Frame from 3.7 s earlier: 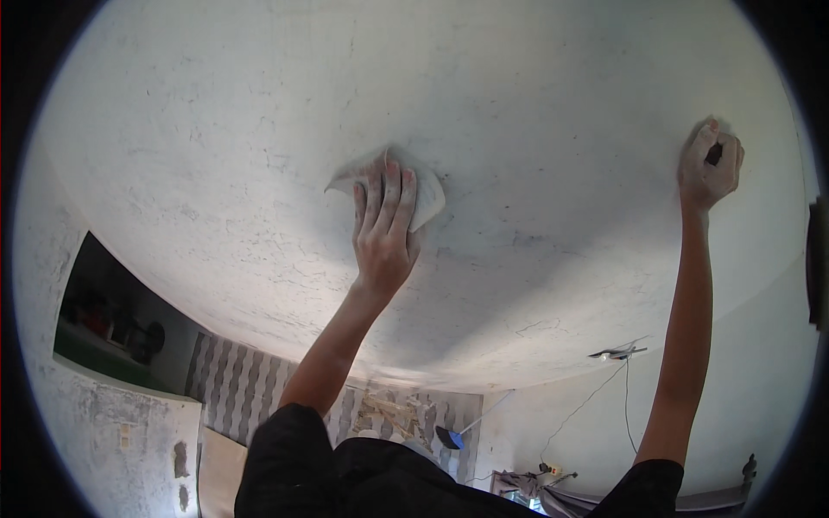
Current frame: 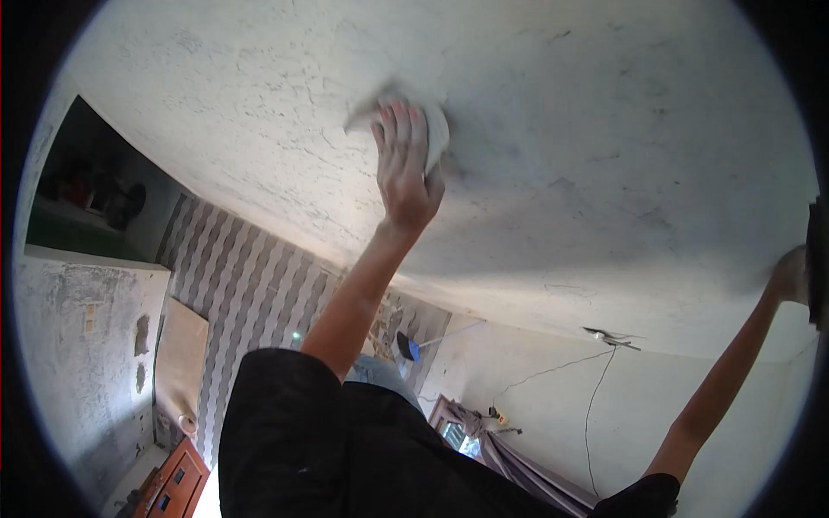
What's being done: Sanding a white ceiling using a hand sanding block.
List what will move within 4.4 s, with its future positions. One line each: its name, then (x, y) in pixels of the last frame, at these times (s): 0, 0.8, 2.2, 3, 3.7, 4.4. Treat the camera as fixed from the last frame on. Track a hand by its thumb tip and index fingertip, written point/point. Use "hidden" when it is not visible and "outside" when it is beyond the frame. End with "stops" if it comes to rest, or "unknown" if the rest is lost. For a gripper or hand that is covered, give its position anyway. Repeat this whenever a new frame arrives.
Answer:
white sandpaper sheet: (402, 129) (401, 19) (406, 73) (395, 94) (393, 115) (381, 113)
left hand: (418, 138)/(403, 100) (447, 68)/(435, 15) (438, 115)/(432, 72) (428, 119)/(419, 75) (421, 135)/(407, 96) (408, 121)/(392, 82)
right hand: (808, 236)/(810, 247) (674, 145)/(675, 106) (686, 144)/(693, 111) (696, 151)/(701, 114) (691, 151)/(694, 116) (691, 151)/(693, 117)

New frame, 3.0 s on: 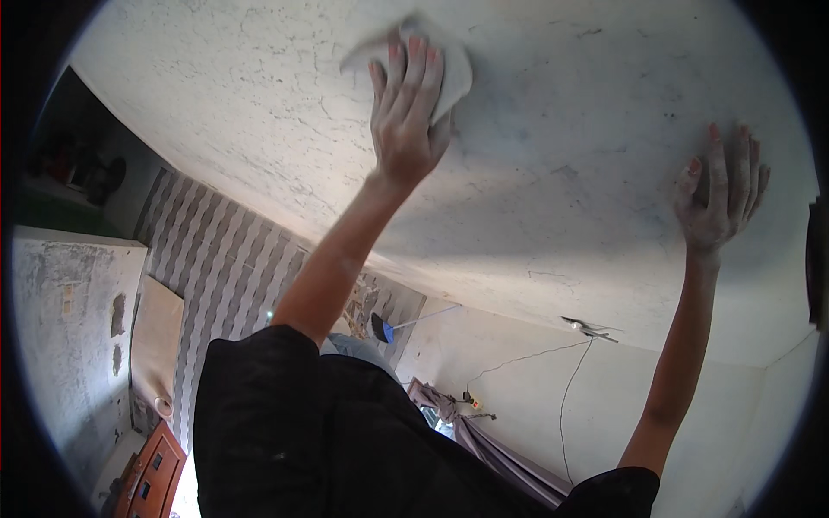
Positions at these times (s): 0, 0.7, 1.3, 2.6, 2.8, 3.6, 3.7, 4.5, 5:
white sandpaper sheet: (411, 70) (405, 91) (394, 87) (396, 92) (372, 15) (371, 6) (367, 19) outside (373, 46)
left hand: (441, 98)/(438, 54) (430, 114)/(422, 73) (420, 99)/(409, 58) (415, 107)/(408, 66) (414, 51)/(394, 5) (416, 50)/(399, 4) (412, 65)/(394, 21) (399, 34)/outside (408, 74)/(390, 29)

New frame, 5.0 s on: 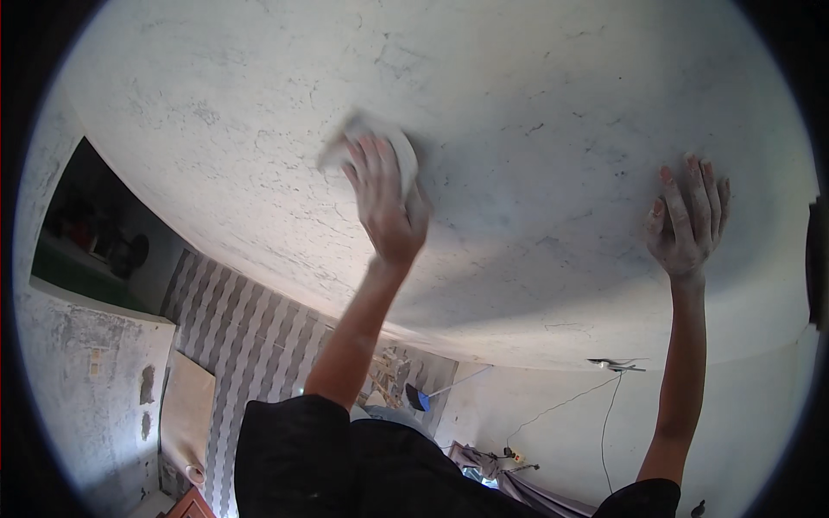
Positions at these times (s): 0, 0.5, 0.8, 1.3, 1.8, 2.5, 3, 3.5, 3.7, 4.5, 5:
white sandpaper sheet: (370, 154) (383, 167) (347, 105) (362, 127) (389, 211) (361, 125) (404, 187) (413, 189) (412, 106) (490, 81) (588, 15)
small dark sanding block: (677, 218) (677, 211) (678, 214) (678, 211) (672, 210) (676, 214) (676, 210) (671, 207) (677, 207) (664, 193) (698, 206)
left hand: (404, 175)/(382, 138) (410, 184)/(390, 146) (404, 141)/(379, 100) (405, 169)/(384, 129) (407, 222)/(397, 189) (406, 172)/(393, 134) (423, 200)/(416, 160) (432, 196)/(429, 155) (437, 151)/(437, 106) (504, 109)/(525, 68) (588, 60)/(624, 26)
right hand: (663, 197)/(662, 168) (663, 193)/(660, 166) (664, 193)/(658, 167) (663, 190)/(656, 166) (661, 193)/(653, 168) (662, 192)/(654, 168) (662, 190)/(657, 166) (658, 189)/(650, 174) (658, 188)/(652, 181) (647, 186)/(652, 160) (726, 205)/(748, 190)

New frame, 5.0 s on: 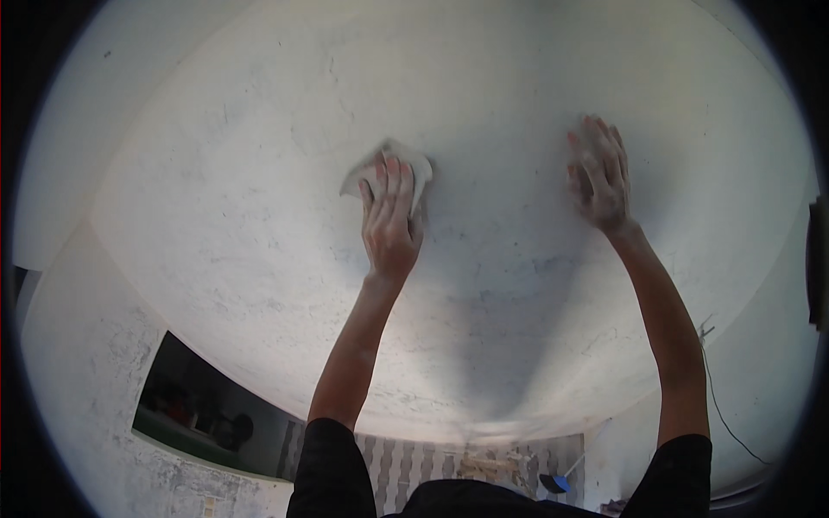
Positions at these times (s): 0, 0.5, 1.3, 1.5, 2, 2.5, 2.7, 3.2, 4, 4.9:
white sandpaper sheet: (387, 177) (374, 95) (381, 101) (369, 90) (388, 138) (396, 187) (377, 140) (343, 68) (366, 14) (476, 58)
small dark sanding block: (550, 192) (582, 172) (580, 177) (584, 175) (587, 172) (587, 176) (581, 175) stops
left hand: (409, 194)/(404, 162) (398, 126)/(394, 86) (396, 127)/(394, 88) (394, 124)/(388, 80) (393, 165)/(395, 120) (400, 203)/(407, 163) (390, 171)/(399, 131) (368, 94)/(362, 56) (405, 42)/outside (477, 75)/(482, 34)
right hand: (572, 165)/(564, 140) (568, 169)/(556, 145) (569, 167)/(556, 146) (572, 168)/(559, 147) (576, 165)/(560, 144) (577, 167)/(561, 145) (574, 168)/(559, 145) (571, 180)/(552, 155) (568, 180)/(552, 154) (562, 185)/(551, 158)

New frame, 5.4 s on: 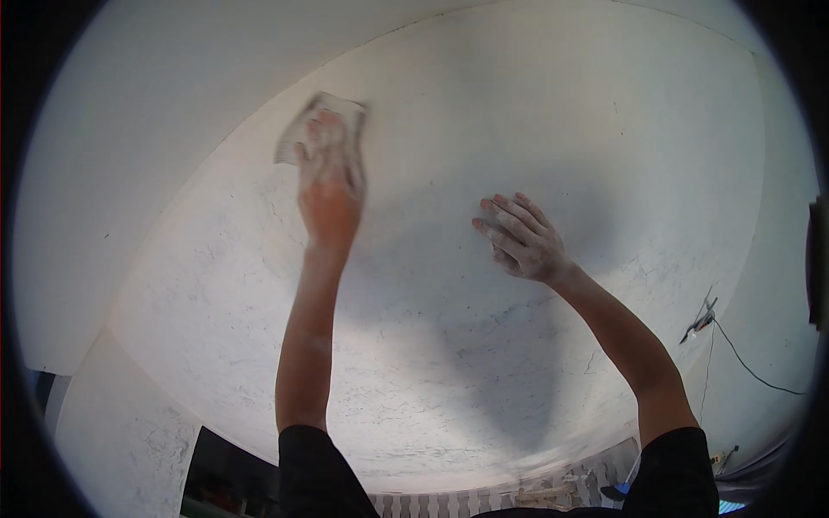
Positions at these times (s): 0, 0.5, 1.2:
white sandpaper sheet: (323, 131) (351, 133) (411, 92)
left hand: (355, 155)/(346, 118) (375, 154)/(360, 118) (441, 116)/(443, 81)

